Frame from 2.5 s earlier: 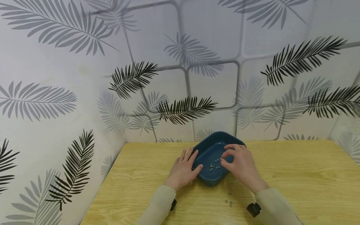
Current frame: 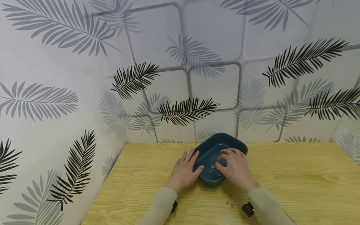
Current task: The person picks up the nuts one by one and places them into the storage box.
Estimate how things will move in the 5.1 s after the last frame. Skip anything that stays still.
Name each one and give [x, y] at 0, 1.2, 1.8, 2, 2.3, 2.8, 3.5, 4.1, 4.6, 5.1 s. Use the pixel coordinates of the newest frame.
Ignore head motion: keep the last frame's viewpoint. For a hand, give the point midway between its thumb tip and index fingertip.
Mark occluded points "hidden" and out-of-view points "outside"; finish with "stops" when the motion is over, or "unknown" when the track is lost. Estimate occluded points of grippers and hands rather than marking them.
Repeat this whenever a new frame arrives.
right hand: [215, 159] [224, 165] [228, 173] [228, 177] [229, 182] [228, 191] [230, 196] [231, 195] [231, 196] [227, 198]

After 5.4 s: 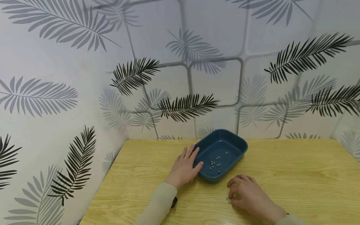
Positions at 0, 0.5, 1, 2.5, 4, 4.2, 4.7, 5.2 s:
small metal nut: [231, 199] [230, 199] [232, 199] [233, 193] [228, 162] [227, 158] [220, 154] [217, 155]
right hand: [227, 194] [228, 194] [230, 193] [233, 187] [226, 160] [225, 156] [218, 152] [215, 153]

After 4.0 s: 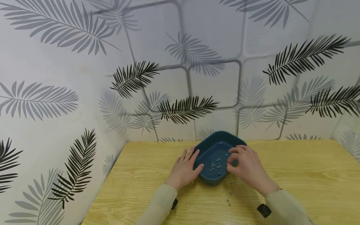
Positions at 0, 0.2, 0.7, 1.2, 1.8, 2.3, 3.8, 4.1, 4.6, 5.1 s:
small metal nut: [228, 164] [227, 160] [220, 156] [217, 156] [212, 164] stops
right hand: [226, 161] [225, 158] [218, 153] [215, 154] [214, 155] [215, 157] [225, 173] [227, 177] [228, 182] [228, 188]

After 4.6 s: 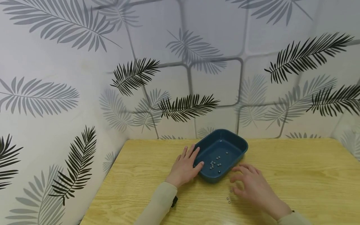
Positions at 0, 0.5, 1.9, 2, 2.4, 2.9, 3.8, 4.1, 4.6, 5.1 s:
small metal nut: [231, 191] [231, 191] [232, 190] [232, 189] [234, 187] [234, 179] [229, 159] [227, 155] [222, 151] [219, 162]
right hand: [228, 180] [228, 186] [229, 184] [229, 183] [231, 181] [231, 174] [226, 157] [224, 153] [220, 149] [214, 147]

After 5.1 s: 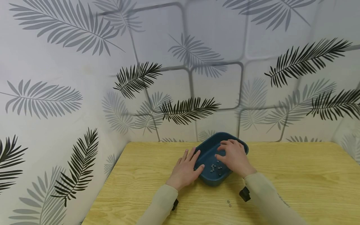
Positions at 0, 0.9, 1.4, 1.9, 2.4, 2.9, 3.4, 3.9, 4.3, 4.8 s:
small metal nut: [228, 202] [228, 202] [228, 202] [228, 202] [228, 202] [228, 202] [228, 202] [227, 201] [230, 201] [233, 196]
right hand: [215, 150] [219, 155] [223, 163] [227, 173] [226, 185] [226, 195] [225, 196] [224, 197] [230, 193] [232, 189]

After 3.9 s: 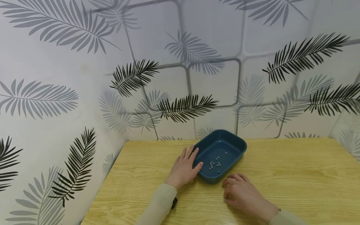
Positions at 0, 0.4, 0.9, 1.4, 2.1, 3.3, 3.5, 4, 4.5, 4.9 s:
small metal nut: [226, 198] [229, 198] [232, 193] [232, 182] [228, 167] [217, 149] [215, 153] [211, 160] stops
right hand: [223, 194] [229, 190] [230, 186] [230, 177] [227, 164] [215, 147] [214, 149] [216, 149] [219, 152] [223, 160]

